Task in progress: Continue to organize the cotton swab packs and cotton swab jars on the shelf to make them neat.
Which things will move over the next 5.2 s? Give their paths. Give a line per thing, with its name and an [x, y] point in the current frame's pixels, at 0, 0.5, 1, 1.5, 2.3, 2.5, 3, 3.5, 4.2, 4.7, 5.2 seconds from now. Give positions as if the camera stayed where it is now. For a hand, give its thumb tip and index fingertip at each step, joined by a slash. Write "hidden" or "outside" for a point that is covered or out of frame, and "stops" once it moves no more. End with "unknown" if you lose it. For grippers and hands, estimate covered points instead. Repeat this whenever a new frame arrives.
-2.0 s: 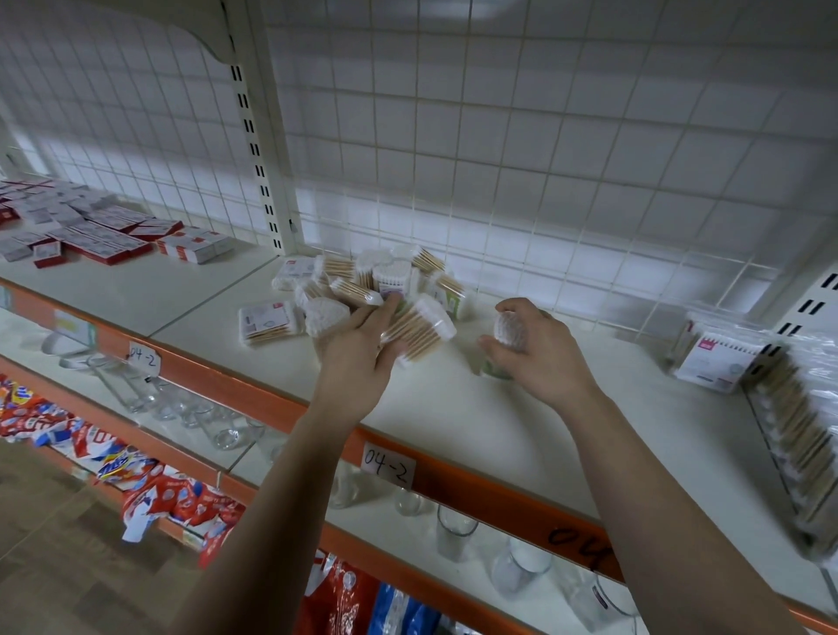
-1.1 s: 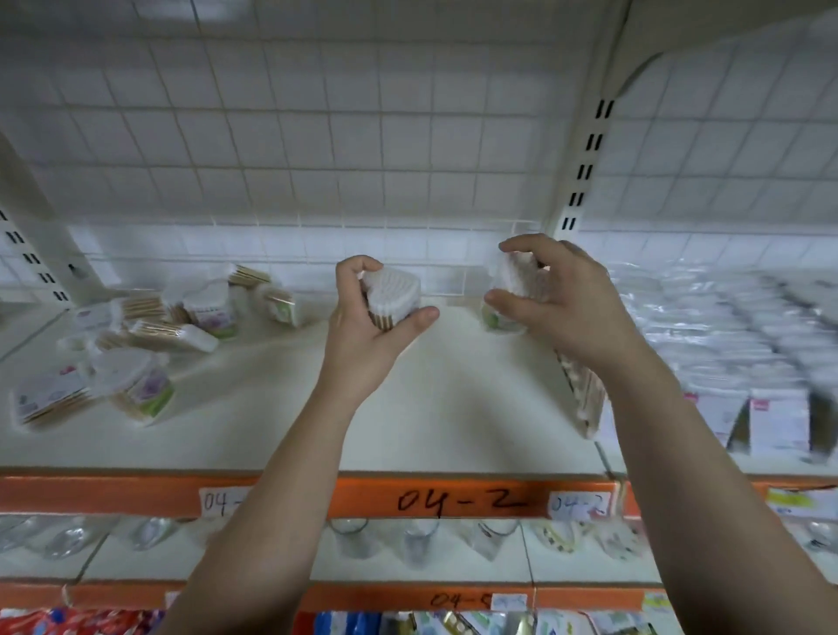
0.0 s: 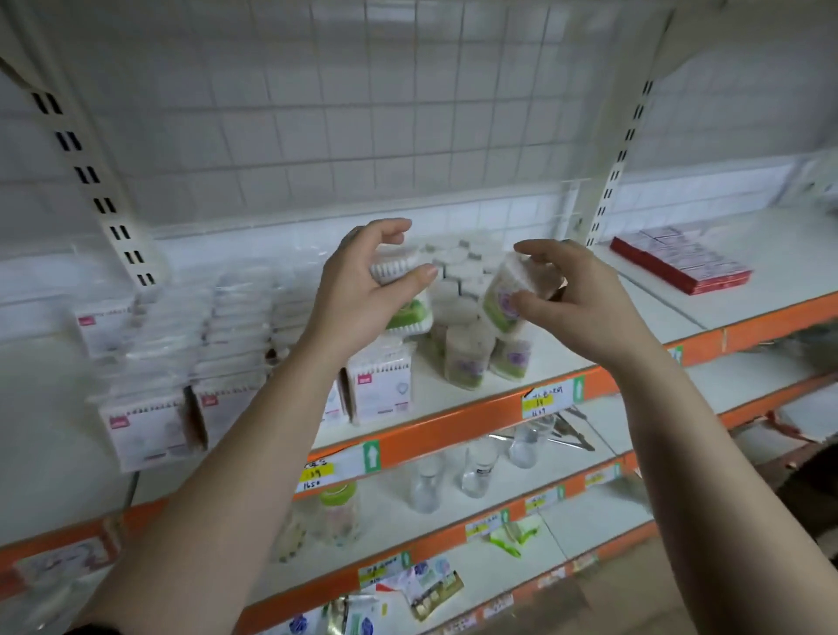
heart-shaped cotton swab jar: [403, 296] [440, 234] [473, 229] [530, 272] [522, 307] [522, 305] [525, 313] [527, 320] stops
heart-shaped cotton swab jar: [516, 293] [554, 255] [520, 294] [516, 288] [511, 279] [511, 279] [511, 279] [511, 279] hidden hidden hidden
left hand: [435, 268]/[413, 224] [456, 221]/[439, 196] [504, 224]/[479, 192] [582, 272]/[546, 238] [553, 313]/[528, 280] [556, 307]/[529, 277] [504, 290]/[474, 282] [290, 379]/[257, 356] outside outside outside
right hand: [514, 299]/[516, 247] [553, 259]/[556, 219] [522, 305]/[534, 276] [544, 302]/[540, 277] [557, 311]/[547, 305] [564, 297]/[549, 287] [524, 269]/[508, 262] [321, 351]/[300, 342] outside outside outside

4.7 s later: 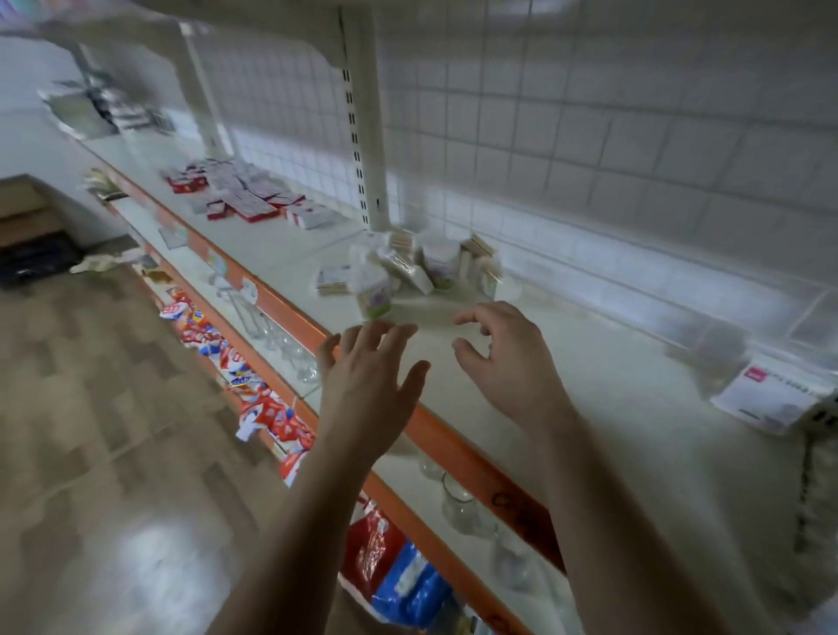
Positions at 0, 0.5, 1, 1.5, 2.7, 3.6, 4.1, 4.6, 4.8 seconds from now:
heart-shaped cotton swab jar: [372, 291] [380, 296] [380, 284] [445, 306] [462, 332] outside hidden hidden hidden
heart-shaped cotton swab jar: [441, 262] [441, 262] [441, 262] [448, 254] [426, 270] outside hidden hidden hidden
left hand: [423, 355]/[408, 318] [351, 298]/[350, 279] [356, 259]/[368, 249] [446, 255]/[440, 244] [421, 271]/[447, 253] outside unknown
right hand: [453, 336]/[450, 315] [363, 302]/[376, 267] [358, 294]/[373, 261] [412, 309]/[450, 270] [433, 325]/[473, 301] unknown

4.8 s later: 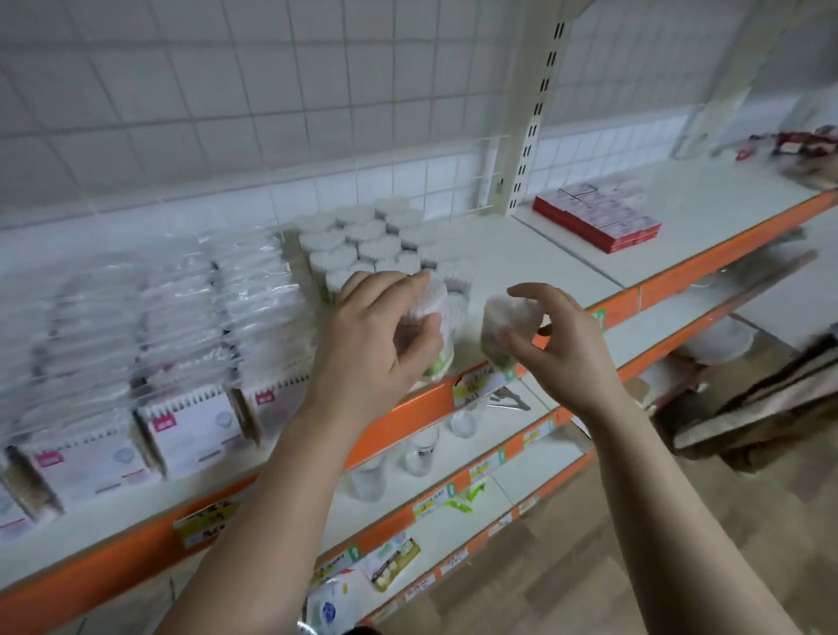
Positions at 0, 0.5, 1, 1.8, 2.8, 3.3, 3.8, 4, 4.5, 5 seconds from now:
heart-shaped cotton swab jar: [508, 330] [483, 307] [473, 305] [473, 305] [473, 305] hidden hidden hidden hidden hidden
heart-shaped cotton swab jar: [431, 327] [462, 264] [500, 207] [443, 209] [493, 200] hidden hidden hidden hidden hidden
left hand: [429, 305]/[421, 271] [447, 254]/[423, 227] [491, 197]/[451, 171] [442, 211]/[429, 185] [422, 215]/[393, 207] outside unknown
right hand: [502, 327]/[507, 292] [489, 313]/[483, 278] [512, 286]/[498, 273] [510, 309]/[507, 309] [486, 254]/[471, 252] [69, 576]/[38, 580] outside unknown

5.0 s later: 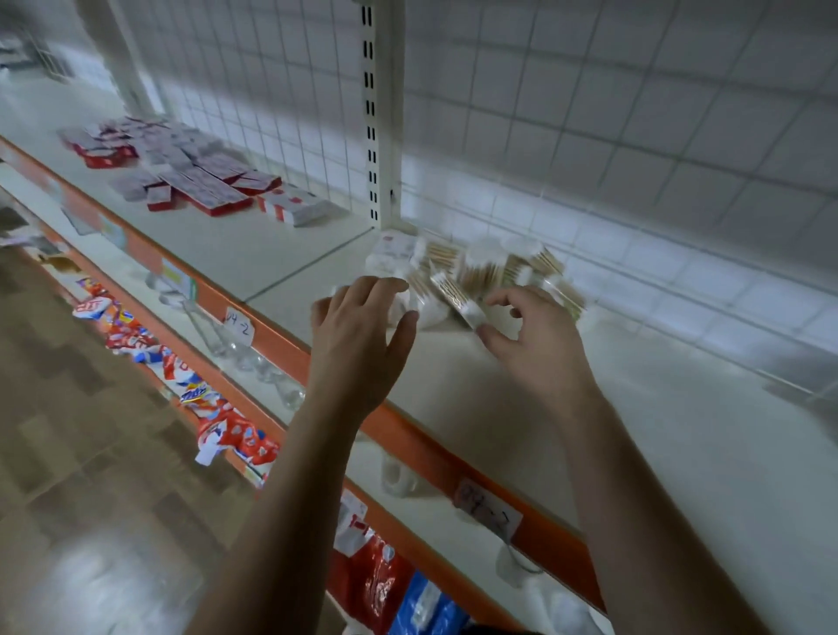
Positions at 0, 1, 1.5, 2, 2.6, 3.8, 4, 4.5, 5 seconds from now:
heart-shaped cotton swab jar: [424, 299] [430, 304] [502, 315] [669, 385] [765, 440] outside outside hidden hidden
flat cotton swab pack: [460, 300] [505, 308] [601, 354] outside outside outside stops
left hand: [409, 308]/[399, 284] [419, 302]/[426, 276] [493, 313]/[495, 287] [671, 387]/[666, 357] [772, 445]/[763, 408] outside outside unknown
right hand: [478, 321]/[483, 297] [499, 321]/[511, 266] [624, 360]/[622, 321] outside outside outside outside unknown

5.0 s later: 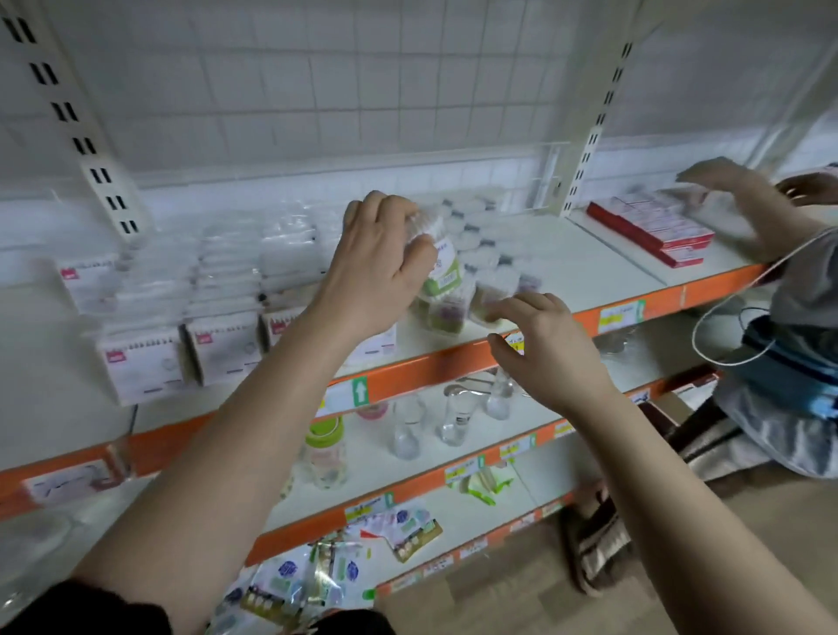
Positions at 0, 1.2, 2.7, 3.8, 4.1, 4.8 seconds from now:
heart-shaped cotton swab jar: [435, 259] [508, 213] hidden hidden hidden hidden
left hand: [426, 234]/[412, 221] [524, 221]/[504, 196] [494, 194]/[478, 192] outside outside outside
right hand: [498, 336]/[493, 318] [554, 278]/[550, 285] [521, 277]/[513, 268] outside outside outside

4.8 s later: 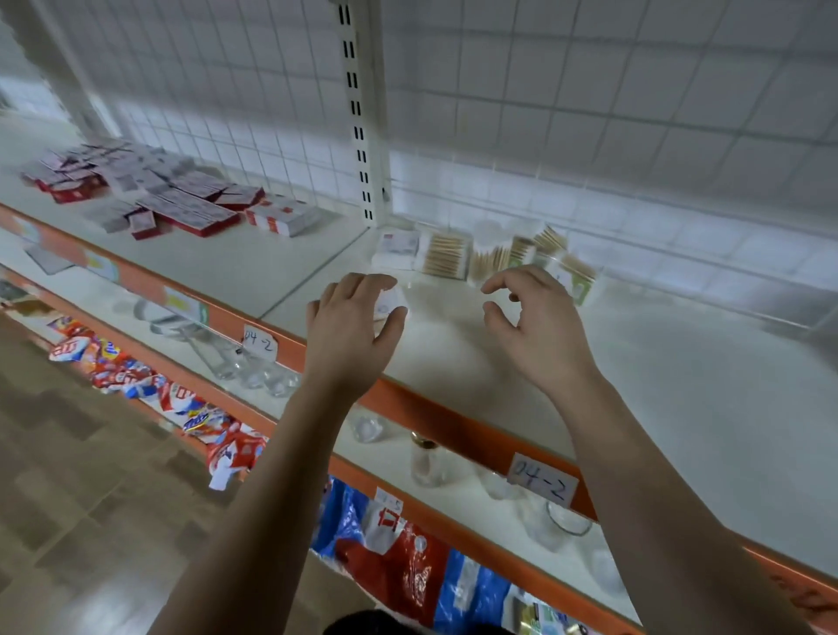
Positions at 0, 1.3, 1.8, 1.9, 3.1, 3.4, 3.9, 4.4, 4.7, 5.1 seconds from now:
flat cotton swab pack: [390, 302] [344, 263] [339, 261] [339, 261] [689, 404] outside outside outside outside outside
flat cotton swab pack: [395, 247] [395, 247] [391, 240] [390, 239] [825, 432] outside hidden outside outside outside
left hand: [396, 307]/[390, 281] [345, 255]/[340, 231] [334, 245]/[335, 224] [335, 245]/[335, 221] [699, 392]/[694, 363] outside outside outside outside outside
right hand: [487, 301]/[479, 287] [414, 229]/[405, 219] [403, 247]/[394, 229] [405, 248]/[392, 224] outside outside unknown

